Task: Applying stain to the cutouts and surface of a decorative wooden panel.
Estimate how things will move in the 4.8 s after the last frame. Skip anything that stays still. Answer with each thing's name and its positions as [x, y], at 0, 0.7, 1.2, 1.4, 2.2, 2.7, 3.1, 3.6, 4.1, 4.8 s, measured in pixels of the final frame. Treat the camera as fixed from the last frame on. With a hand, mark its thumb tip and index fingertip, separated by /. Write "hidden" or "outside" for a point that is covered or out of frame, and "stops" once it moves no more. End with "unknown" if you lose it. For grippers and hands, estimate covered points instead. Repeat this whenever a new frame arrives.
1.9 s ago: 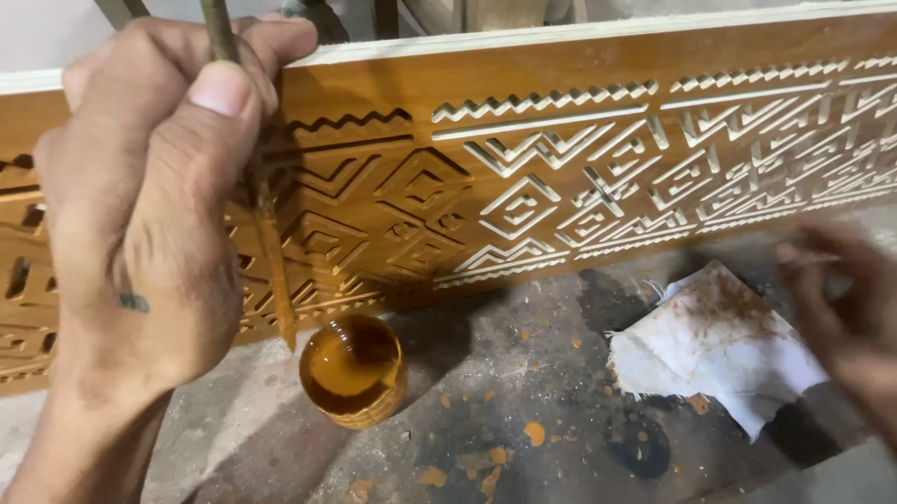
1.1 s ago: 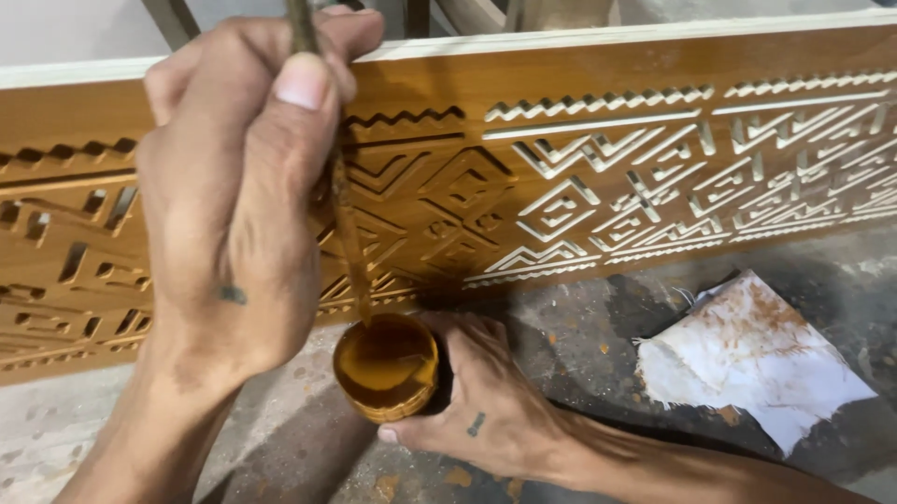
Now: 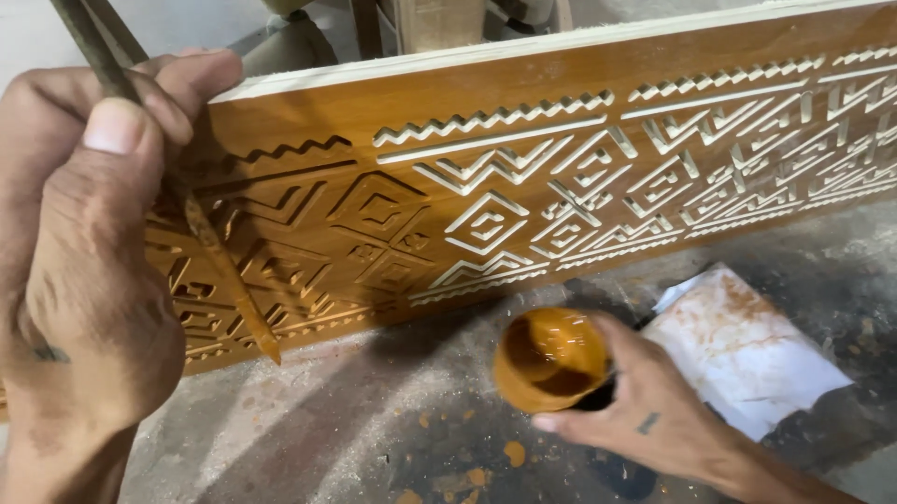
thin paintbrush: [157, 157] [208, 165] [257, 158] [326, 198] [579, 261] [646, 305] [598, 286] [473, 332] [549, 334] [533, 369]
small cup of orange stain: [551, 360] [518, 353] [353, 400] [366, 438] [366, 438] [366, 438] [370, 404] [370, 382] [373, 381] [343, 393]
left hand: [100, 113]/[179, 132] [184, 138]/[241, 162] [267, 199]/[293, 191] [318, 253]/[338, 229] [531, 352]/[552, 297] outside/[291, 263] [382, 492]/[326, 357] [362, 451]/[332, 349] [388, 453]/[335, 334] [298, 483]/[252, 345]
right hand: [544, 433]/[553, 327] [512, 418]/[540, 289] [372, 469]/[367, 371] outside/[390, 346] [555, 363]/[560, 323] [620, 326]/[629, 297] [537, 338]/[534, 316] [434, 374]/[420, 356] [508, 345]/[501, 336] [472, 378]/[469, 363]

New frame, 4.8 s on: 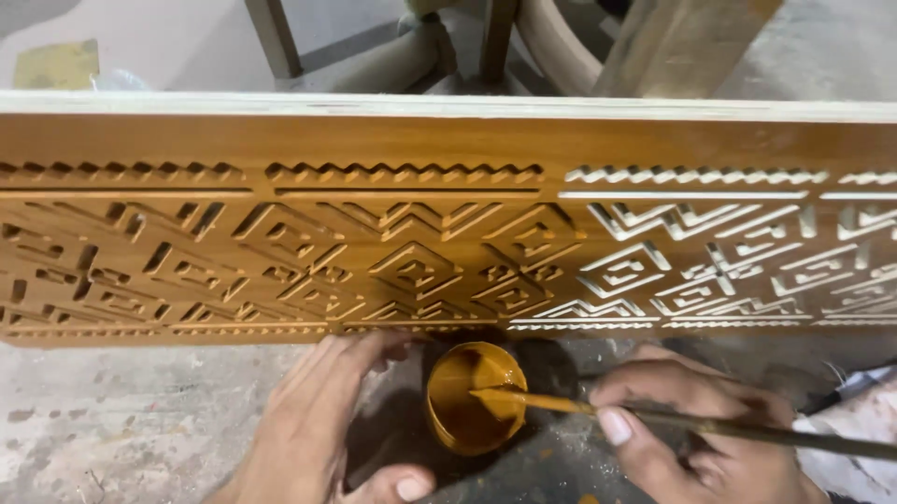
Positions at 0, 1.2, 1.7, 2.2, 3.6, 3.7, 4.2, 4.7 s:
thin paintbrush: [687, 423] [636, 367] [671, 337] [732, 384] [695, 428] [694, 430] [690, 431] [626, 447]
small cup of orange stain: [476, 396] [417, 386] [445, 378] [477, 369] stops
left hand: [429, 478]/[389, 326] [393, 417]/[401, 371] unknown
right hand: [610, 413]/[606, 396] [577, 384]/[571, 378] [625, 362]/[621, 355] [647, 379]/[644, 365] [695, 427]/[691, 402] [686, 431]/[685, 401] [668, 426]/[673, 387] [610, 439]/[614, 400]

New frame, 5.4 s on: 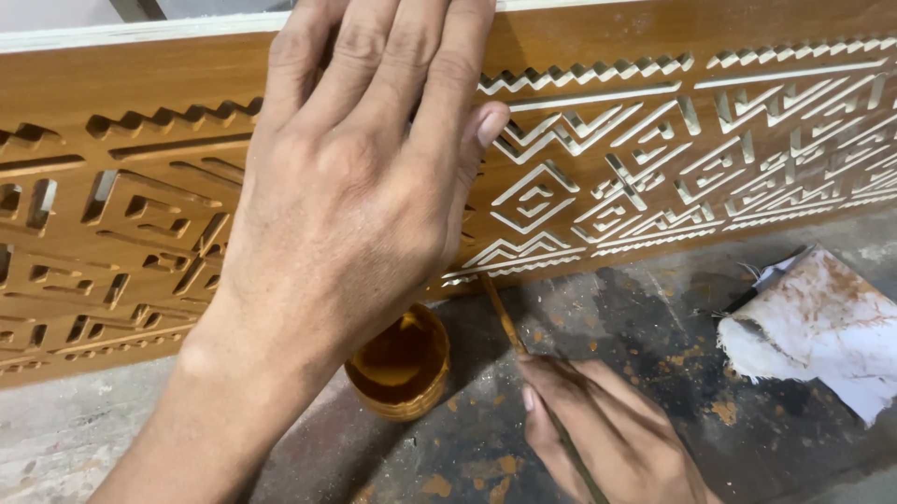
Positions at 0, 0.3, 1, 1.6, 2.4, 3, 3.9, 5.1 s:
thin paintbrush: [549, 409] [551, 419] [553, 404] [564, 408] [559, 408] [581, 416] [526, 340] [670, 361]
left hand: [484, 108]/outside [494, 112]/outside [496, 120]/outside [501, 130]/[452, 3] [492, 140]/[451, 24] [499, 135]/[445, 25] [477, 133]/outside [454, 155]/[439, 62]
right hand: [535, 403]/[532, 366] [547, 419]/[544, 384] [533, 409]/[538, 351] [553, 409]/[550, 359] [548, 411]/[547, 364] [570, 424]/[572, 381] [467, 371]/[453, 345] [686, 369]/[688, 381]

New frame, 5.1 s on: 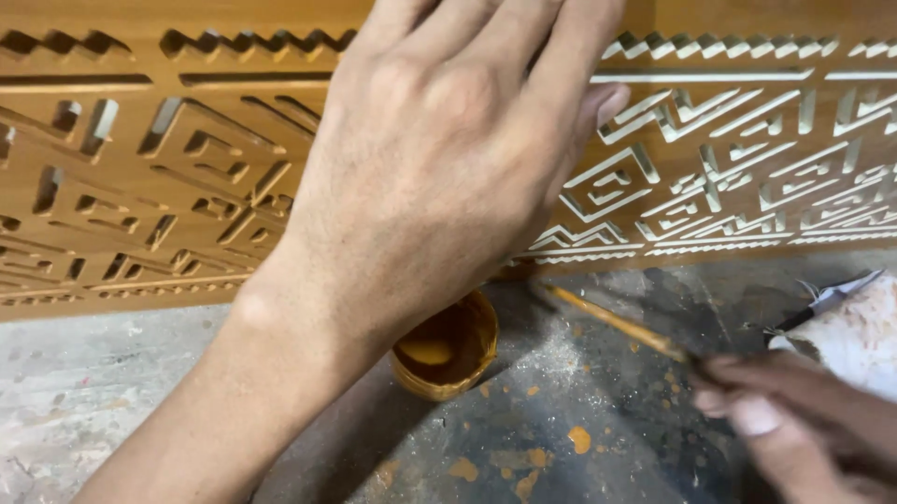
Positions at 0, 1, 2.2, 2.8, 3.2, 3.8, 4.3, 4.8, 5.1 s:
thin paintbrush: [701, 370] [591, 404] [578, 398] [598, 401] [594, 410] [579, 405] [690, 369] [660, 333] [704, 333]
left hand: [564, 111]/outside [549, 133]/[557, 12] [547, 113]/[533, 63] [532, 129]/[537, 73] [537, 134]/[537, 79] [539, 139]/[543, 82] [550, 135]/[538, 72] [540, 126]/[549, 18] [512, 111]/[550, 21]
right hand: [718, 380]/[717, 392] [578, 395]/[572, 357] [565, 390]/[566, 360] [589, 403]/[585, 352] [583, 407]/[574, 358] [567, 405]/[561, 355] [645, 397]/[649, 390] [612, 310]/[608, 317] [754, 304]/[737, 317]

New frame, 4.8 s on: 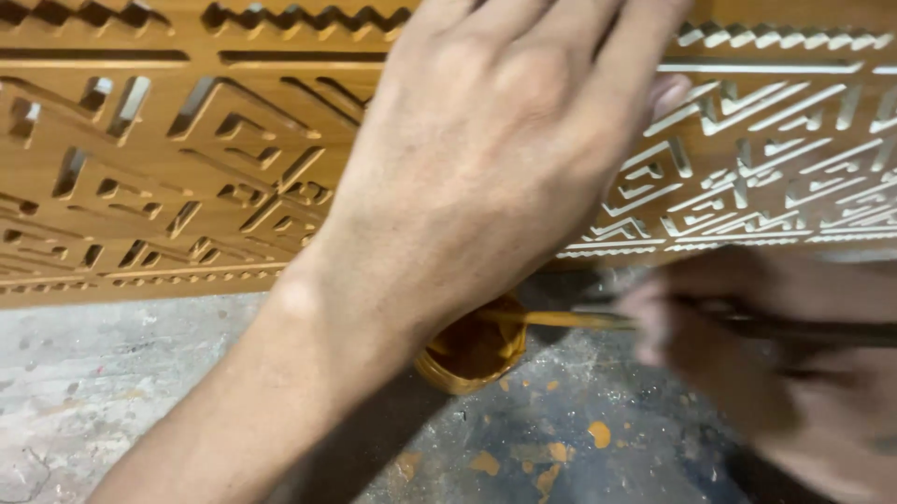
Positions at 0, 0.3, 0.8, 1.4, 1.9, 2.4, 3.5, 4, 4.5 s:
thin paintbrush: [701, 325] [730, 328] [723, 393] [641, 388] [620, 402] [628, 396] [620, 392] [642, 400] [598, 394]
left hand: [619, 103]/outside [588, 87]/outside [630, 110]/[639, 35] [615, 112]/[636, 38] [618, 119]/[621, 68] [614, 117]/[622, 60] [603, 122]/[623, 56] [598, 131]/[607, 77] [609, 128]/[610, 68]
right hand: [652, 300]/[644, 308] [784, 299]/[764, 312] [697, 387]/[682, 340] [616, 375]/[619, 330] [603, 392]/[608, 353] [607, 383]/[611, 354] [606, 397]/[607, 342] [630, 403]/[629, 360] [585, 398]/[584, 344]

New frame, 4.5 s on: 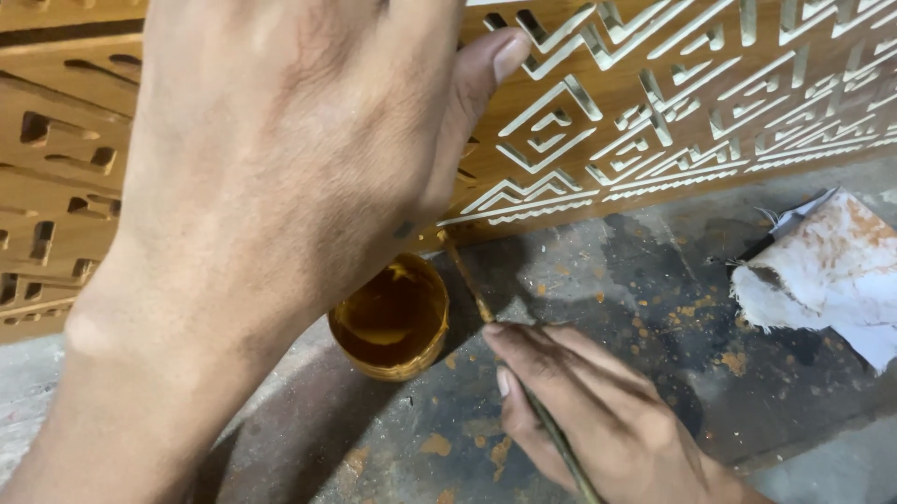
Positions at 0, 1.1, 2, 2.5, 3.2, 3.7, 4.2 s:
thin paintbrush: [519, 381] [548, 397] [648, 307] [686, 318] [565, 367] [533, 361] [569, 363]
left hand: [438, 88]/[417, 13] [435, 95]/[405, 39] [441, 76]/outside [444, 74]/outside [453, 65]/outside [333, 99]/[322, 75] [350, 140]/[343, 119]
right hand: [508, 386]/[499, 330] [540, 418]/[540, 357] [587, 286]/[569, 284] [727, 314]/[688, 315] [552, 367]/[552, 320] [518, 353]/[523, 312] [552, 352]/[549, 314]

